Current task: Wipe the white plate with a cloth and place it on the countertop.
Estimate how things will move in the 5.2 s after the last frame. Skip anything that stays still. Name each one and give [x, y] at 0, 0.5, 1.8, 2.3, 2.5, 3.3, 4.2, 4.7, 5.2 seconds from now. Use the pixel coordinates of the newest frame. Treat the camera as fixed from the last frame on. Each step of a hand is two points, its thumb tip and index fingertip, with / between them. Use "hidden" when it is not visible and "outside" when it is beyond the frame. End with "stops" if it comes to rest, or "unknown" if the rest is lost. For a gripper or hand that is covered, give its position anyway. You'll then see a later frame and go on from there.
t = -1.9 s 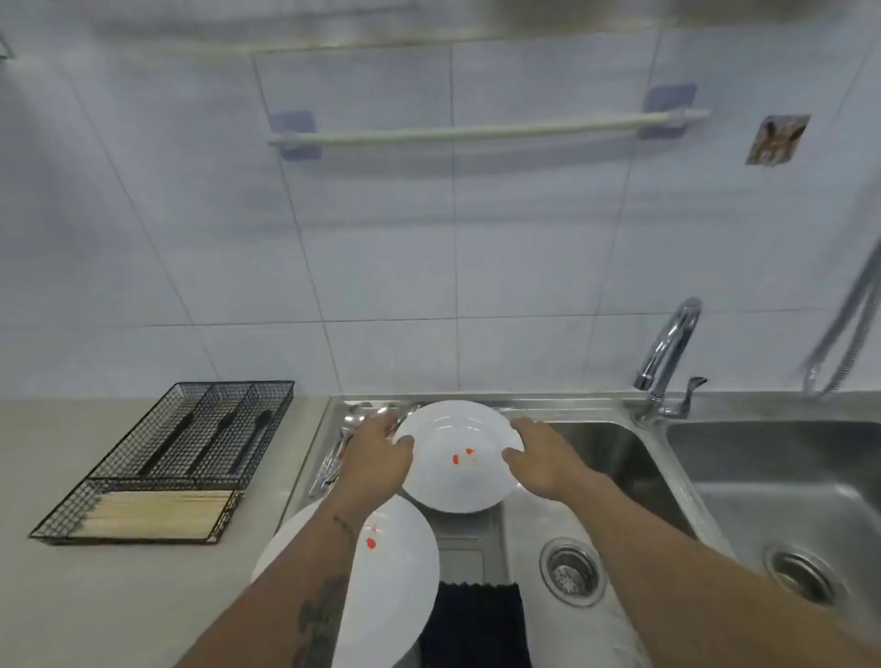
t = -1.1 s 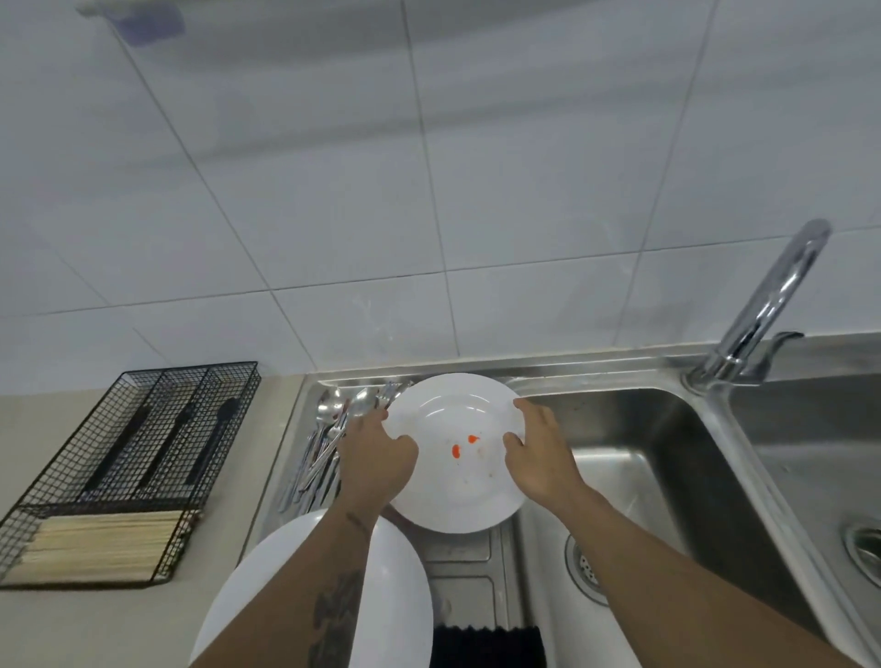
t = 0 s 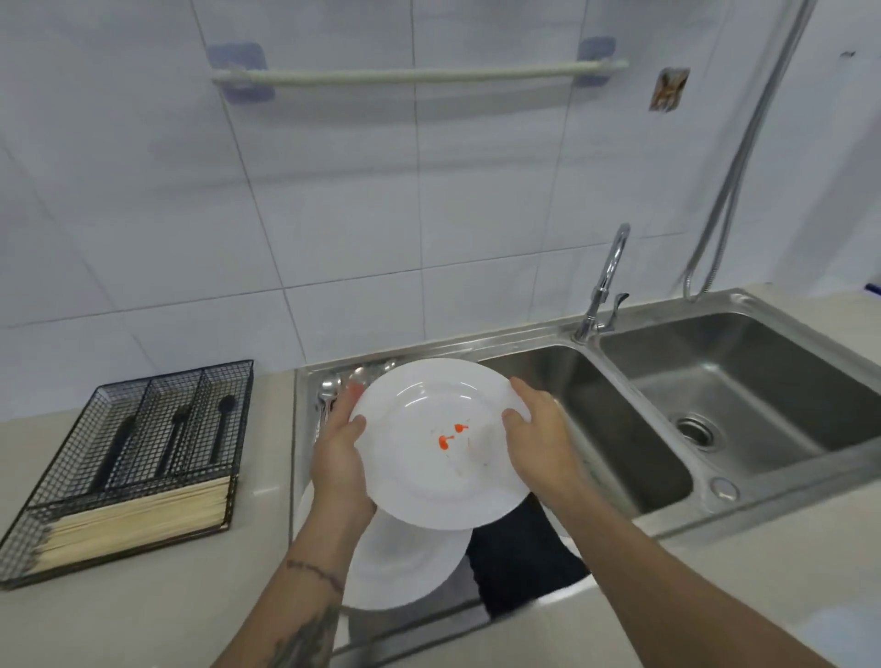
white plate: [442, 443] [435, 494] [414, 464] [462, 410] [483, 406] [555, 364] [546, 357] [561, 384] [565, 380]
black cloth: [523, 556] [523, 556] [502, 528] [559, 462] [568, 454] [537, 431] [529, 425] [523, 395] [515, 390]
left hand: [364, 424]/[364, 383] [345, 474]/[349, 427] [326, 457]/[323, 425] [388, 399]/[383, 367] [420, 388]/[416, 357] [524, 329]/[532, 305] [522, 321]/[533, 296] [494, 356]/[514, 332] [492, 344]/[502, 323]
right hand: [515, 408]/[509, 375] [516, 446]/[512, 405] [531, 556]/[511, 504] [586, 469]/[571, 454] [592, 456]/[584, 443] [580, 443]/[554, 422] [568, 434]/[539, 415] [555, 404]/[544, 371] [545, 405]/[532, 361]

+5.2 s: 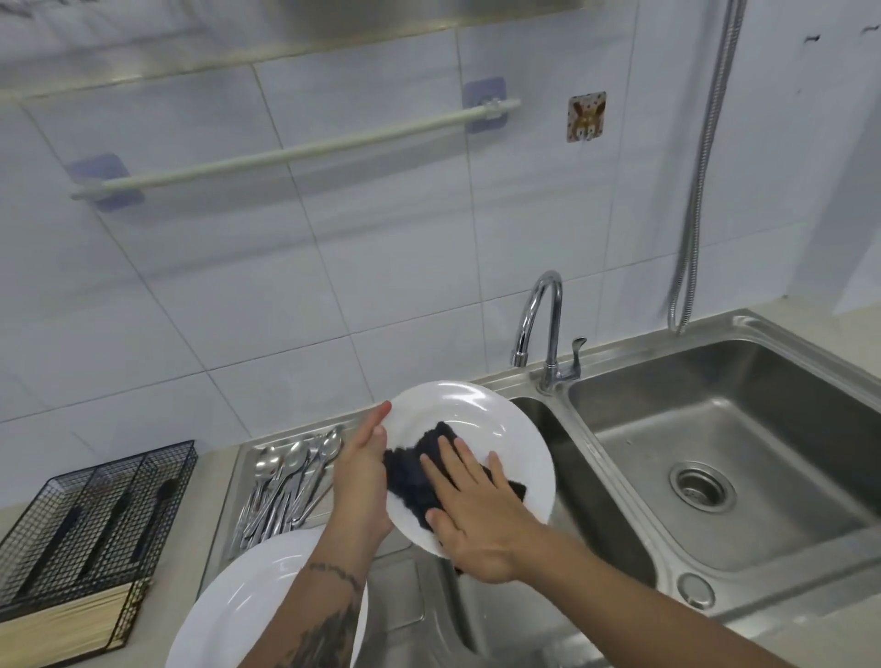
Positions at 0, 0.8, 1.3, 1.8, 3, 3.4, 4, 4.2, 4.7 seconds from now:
white plate: [465, 467] [471, 461] [455, 454] [438, 442] [433, 458] [475, 467] [445, 446] [415, 422] [363, 445]
black cloth: [427, 472] [450, 426] [413, 455] [431, 432] [458, 438] [433, 423] [452, 441] [426, 471] [408, 446]
left hand: [379, 431]/[391, 405] [383, 423]/[392, 399] [375, 416]/[384, 390] [348, 404]/[358, 383] [361, 413]/[367, 390] [395, 421]/[401, 393] [369, 409]/[371, 384] [334, 406]/[332, 382] [316, 444]/[317, 412]
right hand: [430, 504]/[426, 447] [463, 445]/[457, 398] [421, 476]/[412, 427] [427, 468]/[433, 409] [462, 473]/[458, 420] [427, 460]/[429, 400] [453, 473]/[456, 420] [430, 509]/[424, 446] [448, 460]/[422, 445]

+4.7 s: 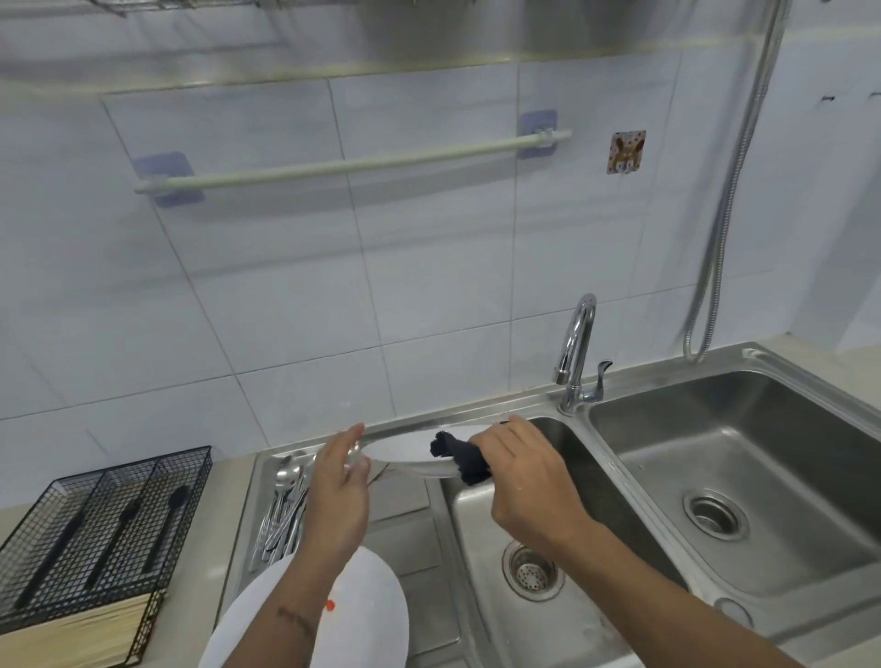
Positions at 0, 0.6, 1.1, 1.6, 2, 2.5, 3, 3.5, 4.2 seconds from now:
white plate: [416, 453] [468, 507] [473, 470] [488, 437] [437, 479] [424, 488] [386, 484] [371, 449] [404, 478]
black cloth: [464, 456] [467, 436] [509, 403] [479, 463] [458, 402] [420, 416] [404, 416] [407, 456] [414, 486]
left hand: [364, 452]/[368, 419] [416, 441]/[424, 406] [411, 425]/[413, 396] [430, 425]/[422, 389] [374, 428]/[368, 390] [369, 424]/[362, 385] [356, 421]/[347, 369] [362, 425]/[343, 387] [336, 440]/[328, 409]
right hand: [505, 472]/[478, 456] [493, 495]/[462, 429] [507, 438]/[515, 376] [474, 525]/[472, 453] [460, 417]/[462, 372] [414, 446]/[400, 394] [411, 410]/[409, 364] [412, 458]/[411, 452] [402, 498]/[387, 463]

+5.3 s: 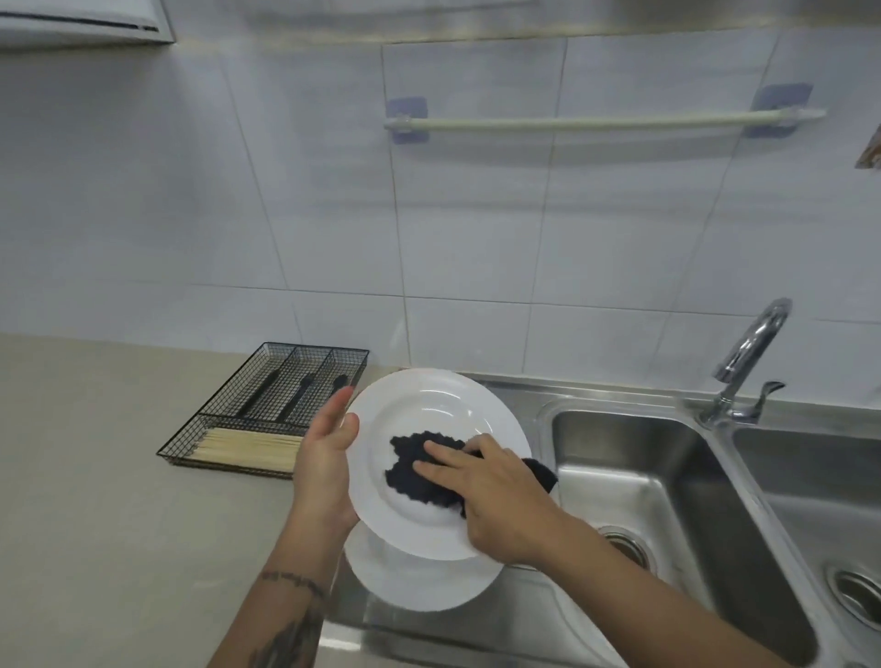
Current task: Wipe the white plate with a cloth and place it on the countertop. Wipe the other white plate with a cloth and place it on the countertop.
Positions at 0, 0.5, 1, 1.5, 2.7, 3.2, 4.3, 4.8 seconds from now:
white plate: [438, 463] [258, 530] [224, 571] [226, 571] [208, 572] stops
white plate: [423, 558] [423, 558] [423, 558] [423, 558] [425, 521] [445, 476] [648, 417] [647, 410]
black cloth: [438, 470] [320, 514] [299, 526] [299, 524] [472, 532] [477, 506] [625, 479] [621, 496]
left hand: [356, 418]/[354, 388] [155, 518]/[153, 495] [119, 569]/[118, 544] [125, 581]/[134, 543] [359, 518]/[332, 495] [366, 474]/[359, 444] [618, 384]/[625, 352] [631, 383]/[636, 349]
right hand: [469, 495]/[415, 453] [340, 557]/[305, 505] [323, 582]/[284, 521] [313, 551]/[280, 500] [500, 584]/[459, 531] [502, 529]/[464, 477] [633, 488]/[614, 457] [632, 481]/[604, 452]

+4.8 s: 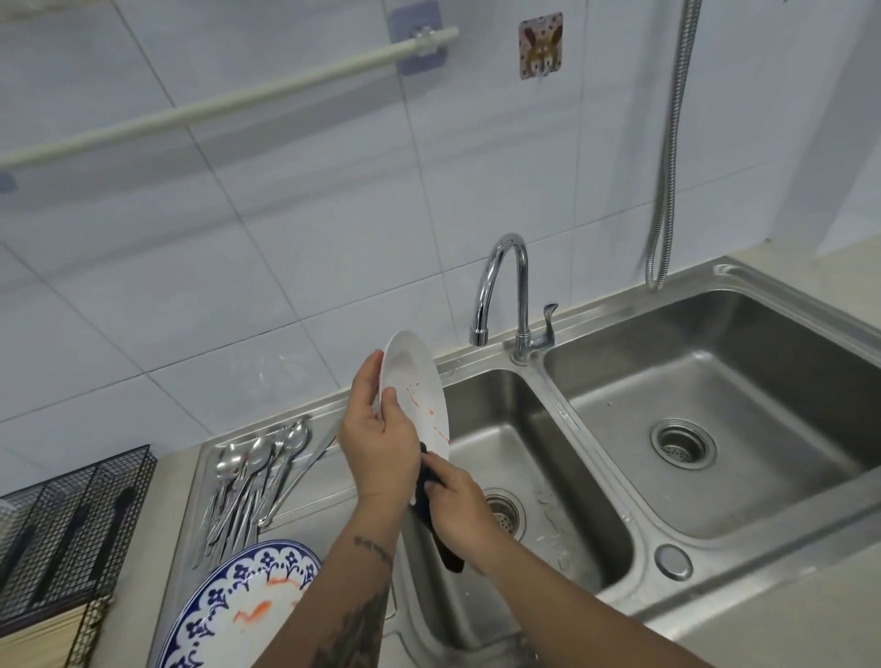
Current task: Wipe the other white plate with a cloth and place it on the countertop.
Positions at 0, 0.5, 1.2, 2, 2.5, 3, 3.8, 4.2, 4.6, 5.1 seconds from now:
white plate: [414, 410] [415, 428] [436, 454] [402, 490] [393, 469] [384, 476] [342, 456] [329, 422] [329, 448] [353, 476]
black cloth: [428, 505] [401, 472] [407, 459] [393, 420] [385, 414] [332, 489] [385, 405] [338, 467] [391, 442] [403, 382]
left hand: [385, 392]/[377, 353] [350, 406]/[339, 373] [358, 437]/[345, 402] [325, 454]/[311, 418] [326, 430]/[319, 400] [312, 427]/[319, 408] [276, 415]/[257, 388] [257, 418]/[237, 402] [302, 461]/[285, 405] [315, 416]/[319, 370]
right hand: [431, 487]/[404, 463] [408, 490]/[388, 449] [400, 491]/[386, 438] [388, 456]/[384, 396] [384, 455]/[377, 395] [332, 523]/[313, 467] [396, 440]/[379, 387] [363, 504]/[331, 451] [429, 453]/[389, 430] [442, 425]/[408, 363]

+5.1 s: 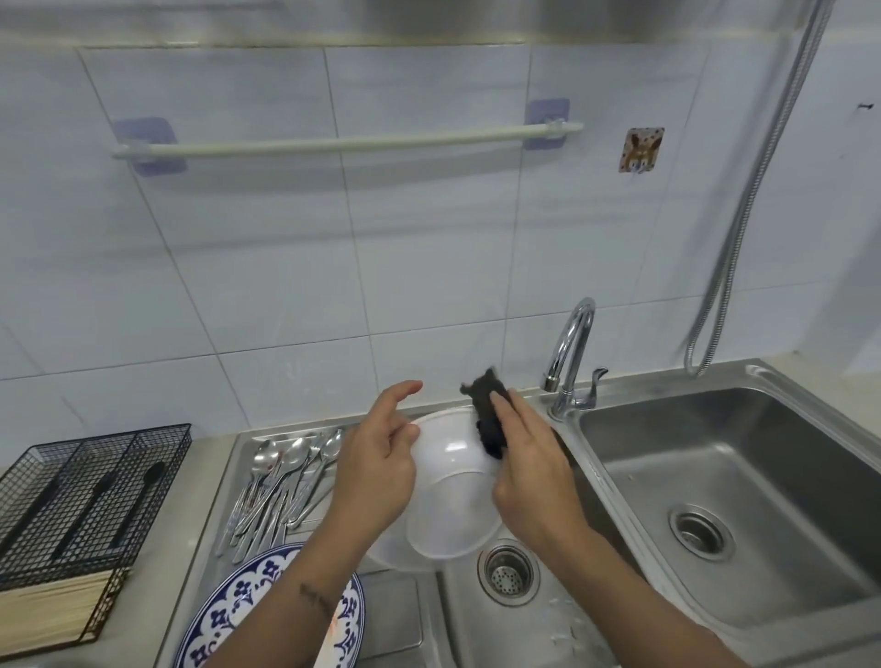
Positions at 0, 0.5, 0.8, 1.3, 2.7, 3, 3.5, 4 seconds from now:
white plate: [443, 486] [460, 485] [449, 455] [457, 443] [402, 469] [407, 459] [436, 476] [432, 491]
black cloth: [487, 410] [449, 420] [489, 400] [429, 441] [428, 473] [432, 527] [428, 453] [425, 480]
left hand: [406, 424]/[423, 383] [391, 425]/[396, 389] [372, 420]/[368, 391] [394, 426]/[390, 397] [393, 432]/[358, 392] [346, 453]/[321, 403] [354, 430]/[343, 399] [340, 448]/[331, 420]
right hand: [517, 458]/[495, 393] [449, 471]/[442, 399] [495, 426]/[497, 372] [430, 488]/[416, 428] [451, 482]/[433, 462] [429, 500]/[412, 486] [410, 487]/[421, 424] [431, 504]/[412, 450]

